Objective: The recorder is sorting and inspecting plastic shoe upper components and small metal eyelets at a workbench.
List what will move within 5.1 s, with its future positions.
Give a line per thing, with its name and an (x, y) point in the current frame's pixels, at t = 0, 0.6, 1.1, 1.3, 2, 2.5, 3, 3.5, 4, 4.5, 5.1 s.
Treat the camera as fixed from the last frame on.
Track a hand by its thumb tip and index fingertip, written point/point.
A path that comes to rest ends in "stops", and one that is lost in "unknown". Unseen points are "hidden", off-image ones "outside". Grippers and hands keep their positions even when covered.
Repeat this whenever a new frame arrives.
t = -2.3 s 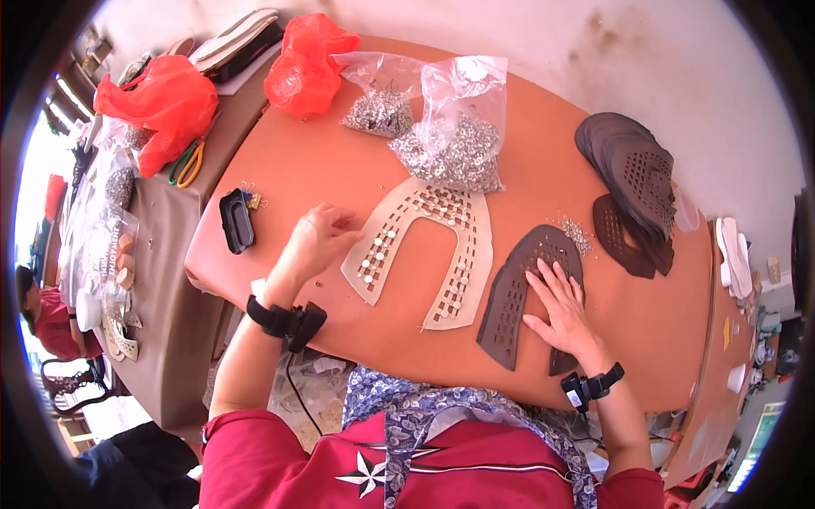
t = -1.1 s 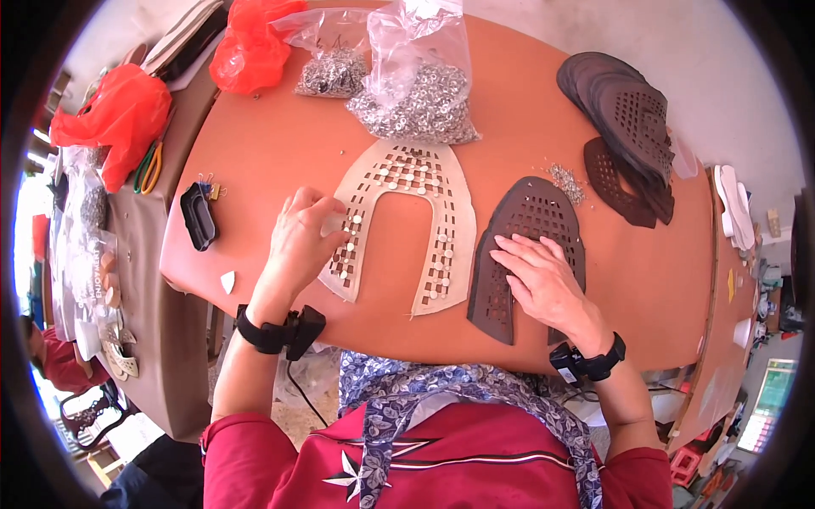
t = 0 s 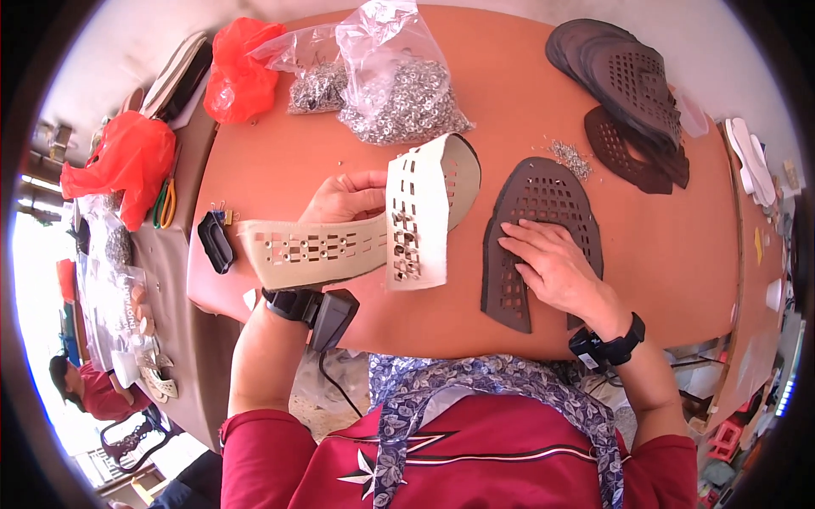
beige perforated shoe upper: (427, 204) (433, 207) (447, 209) (446, 208) (392, 193) (384, 197) (375, 194) stops
large clear bag of silver eyelets: (399, 89) (399, 89) (399, 89) (399, 89) (399, 89) (399, 89) (405, 96) (413, 87) (419, 101) (415, 102) (423, 99)
left hand: (389, 189)/(404, 185) (389, 203)/(404, 194) (407, 211)/(420, 203) (410, 213)/(422, 204) (348, 230)/(369, 211) (367, 197)/(376, 173) (374, 97)/(374, 88) (375, 107)/(368, 96) (405, 109)/(421, 91) (390, 107)/(389, 103) (412, 109)/(409, 105)
right hand: (525, 268)/(508, 244) (454, 308)/(411, 261) (508, 200)/(486, 157) (503, 202)/(482, 162) (529, 223)/(516, 199) (517, 163)/(499, 129) (413, 40)/(404, 19) (468, 42)/(466, 40) (474, 60)/(474, 59) (465, 45)/(467, 46) (460, 40)/(458, 40)

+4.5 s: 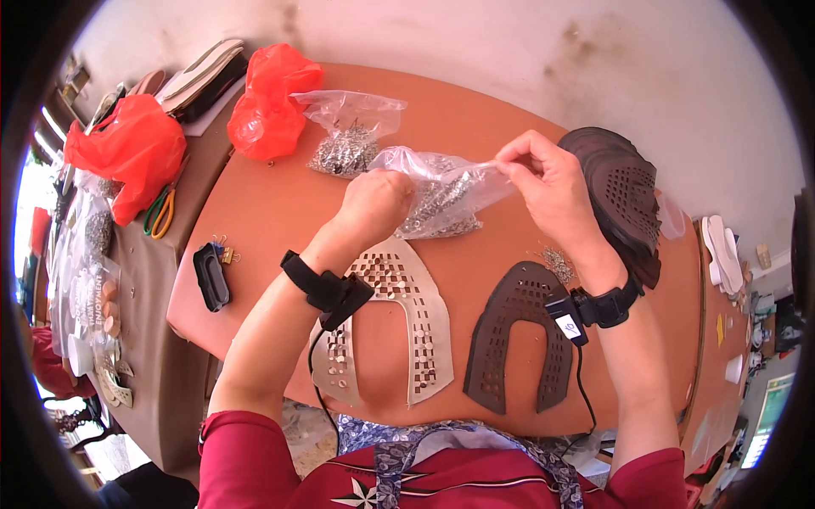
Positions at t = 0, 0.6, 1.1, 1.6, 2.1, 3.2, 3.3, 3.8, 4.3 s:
large clear bag of silver eyelets: (439, 195) (448, 194) (434, 192) (410, 190) (405, 187) (434, 189) (434, 189) (434, 189) (422, 179)
handful of silver eyelets: hidden hidden hidden (397, 157) (347, 170) (475, 256) (477, 260) (469, 260) (469, 260)
left hand: (416, 194)/(414, 188) (435, 200)/(432, 194) (421, 197)/(430, 185) (405, 177)/(416, 167) (362, 156)/(362, 144) (473, 258)/(481, 252) (470, 261)/(479, 253) (470, 247)/(472, 241) (413, 173)/(372, 112)
right hand: (506, 162)/(506, 163) (503, 156)/(500, 155) (478, 161)/(482, 127) (441, 186)/(433, 152) (445, 182)/(440, 162) (515, 261)/(520, 257) (518, 262)/(523, 259) (555, 299)/(557, 292) (575, 343)/(587, 316)

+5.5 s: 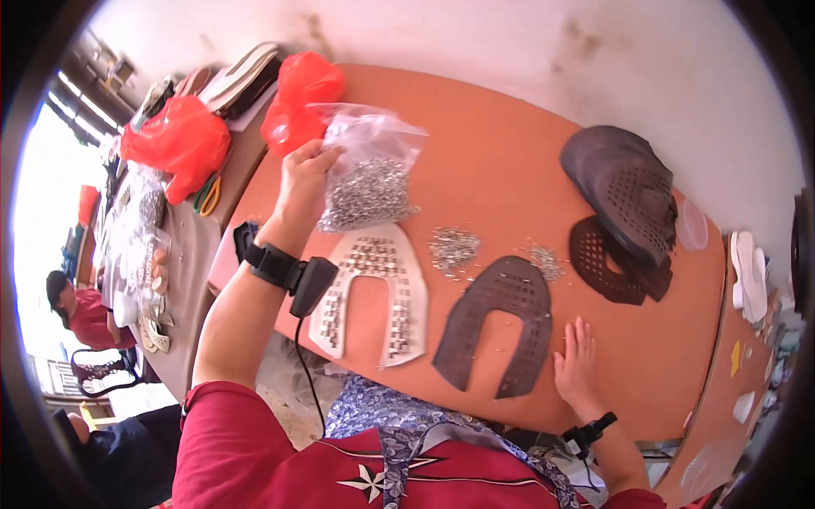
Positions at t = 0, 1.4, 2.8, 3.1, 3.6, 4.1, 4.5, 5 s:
large clear bag of silver eyelets: (369, 178) (410, 151) (230, 144) (245, 146) (240, 140) stops
small clear bag of metal rivets: hidden (162, 159) (141, 232) (156, 235) (233, 179) (408, 179) (416, 184) (408, 172)
left hand: (336, 149)/(341, 149) (174, 163)/(159, 168) (112, 229)/(115, 220) (127, 233)/(133, 223) (225, 162)/(236, 162) (383, 156)/(393, 156) (392, 167)/(392, 166) (384, 165)/(395, 154)
right hand: (555, 357)/(569, 328) (416, 114)/(420, 113) (226, 115)/(235, 113) (238, 123)/(245, 119) (260, 165)/(278, 147) (427, 168)/(426, 165) (447, 172)/(452, 156) (443, 159)/(444, 154)

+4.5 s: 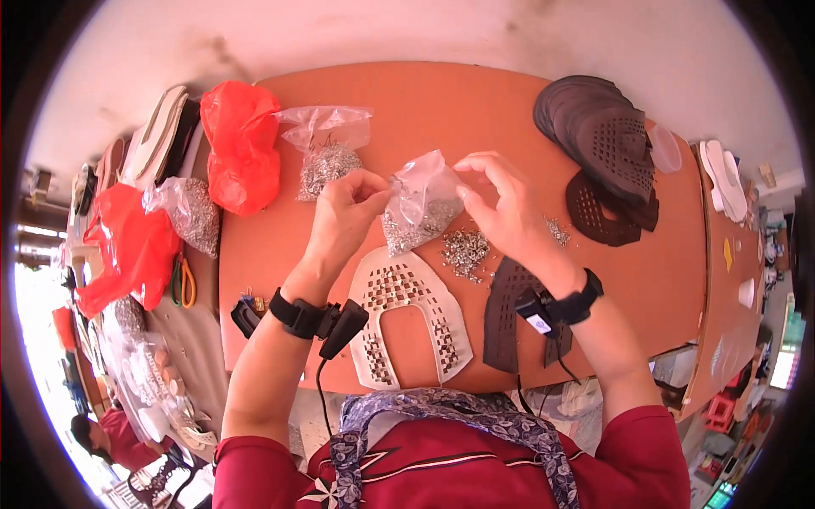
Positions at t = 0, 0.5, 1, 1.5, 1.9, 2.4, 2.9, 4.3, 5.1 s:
small clear bag of metal rivets: (419, 206) (422, 206) (436, 200) (425, 196) (429, 199) (425, 201) (430, 211) (439, 206) (430, 208)
handful of metal rivets: hidden hidden hidden hidden hidden hidden (435, 191) (496, 164) (473, 170)
left hand: (386, 195)/(385, 193) (385, 203)/(392, 187) (400, 237)/(403, 230) (409, 250)/(415, 245) (404, 240)/(388, 188) (409, 243)/(386, 185) (411, 242)/(389, 187) (420, 231)/(405, 179) (419, 234)/(400, 178)
right hand: (458, 193)/(458, 172) (452, 180)/(453, 176) (466, 165)/(471, 165) (443, 227)/(433, 225) (433, 232)/(415, 217) (426, 222)/(418, 206) (429, 217)/(418, 195) (472, 149)/(470, 157) (450, 196)/(439, 187)

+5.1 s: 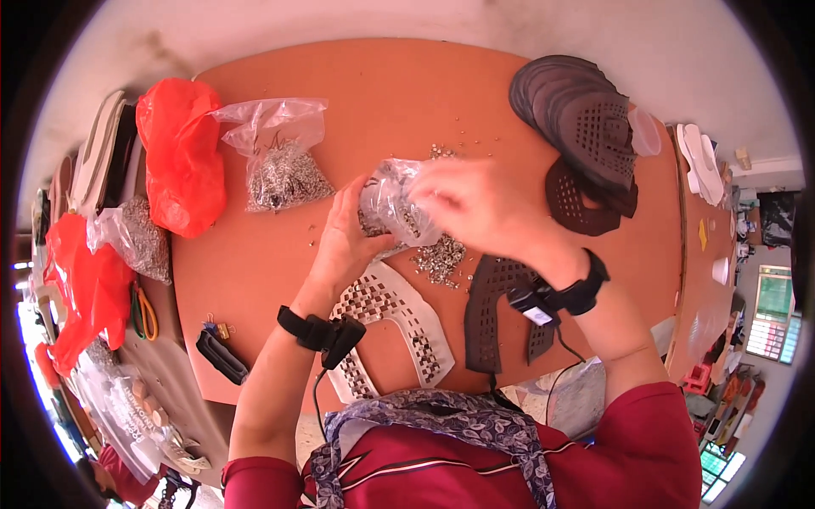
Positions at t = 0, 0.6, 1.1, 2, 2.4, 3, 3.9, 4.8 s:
small clear bag of metal rivets: (399, 204) (396, 194) (399, 207) (415, 207) (380, 209) (214, 259) (213, 272) (213, 272)
handful of metal rivets: hidden hidden (400, 201) (468, 170) (451, 168) stops
left hand: (389, 238)/(364, 176) (399, 246)/(355, 169) (403, 246)/(362, 169) (399, 222)/(393, 191) (349, 209)/(358, 197) (194, 253)/(200, 242) (93, 341)/(79, 340) (61, 356)/(64, 356)
right hand: (426, 202)/(413, 191) (389, 227)/(379, 212) (394, 218)/(390, 207) (456, 179)/(456, 176) (457, 174)/(449, 163) (424, 211)/(424, 208) (325, 263)/(326, 245) (364, 257)/(363, 243)

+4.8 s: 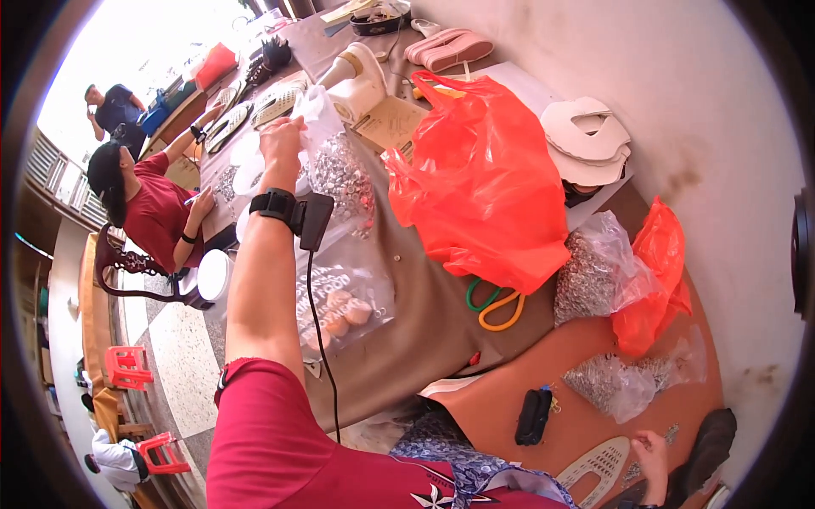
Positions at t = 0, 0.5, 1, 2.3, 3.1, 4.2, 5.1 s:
clear bag of large silver studs: (334, 172) (319, 103) (664, 409) (721, 440) (713, 430) stops
left hand: (297, 114)/(300, 121) (190, 125)/(198, 108) unknown
right hand: (633, 443)/(635, 434) (631, 447)/(630, 441) (624, 486)/(624, 478) (702, 435)/(701, 429) (677, 413)/(678, 407) (681, 416)/(682, 402) (684, 420)/(687, 408)

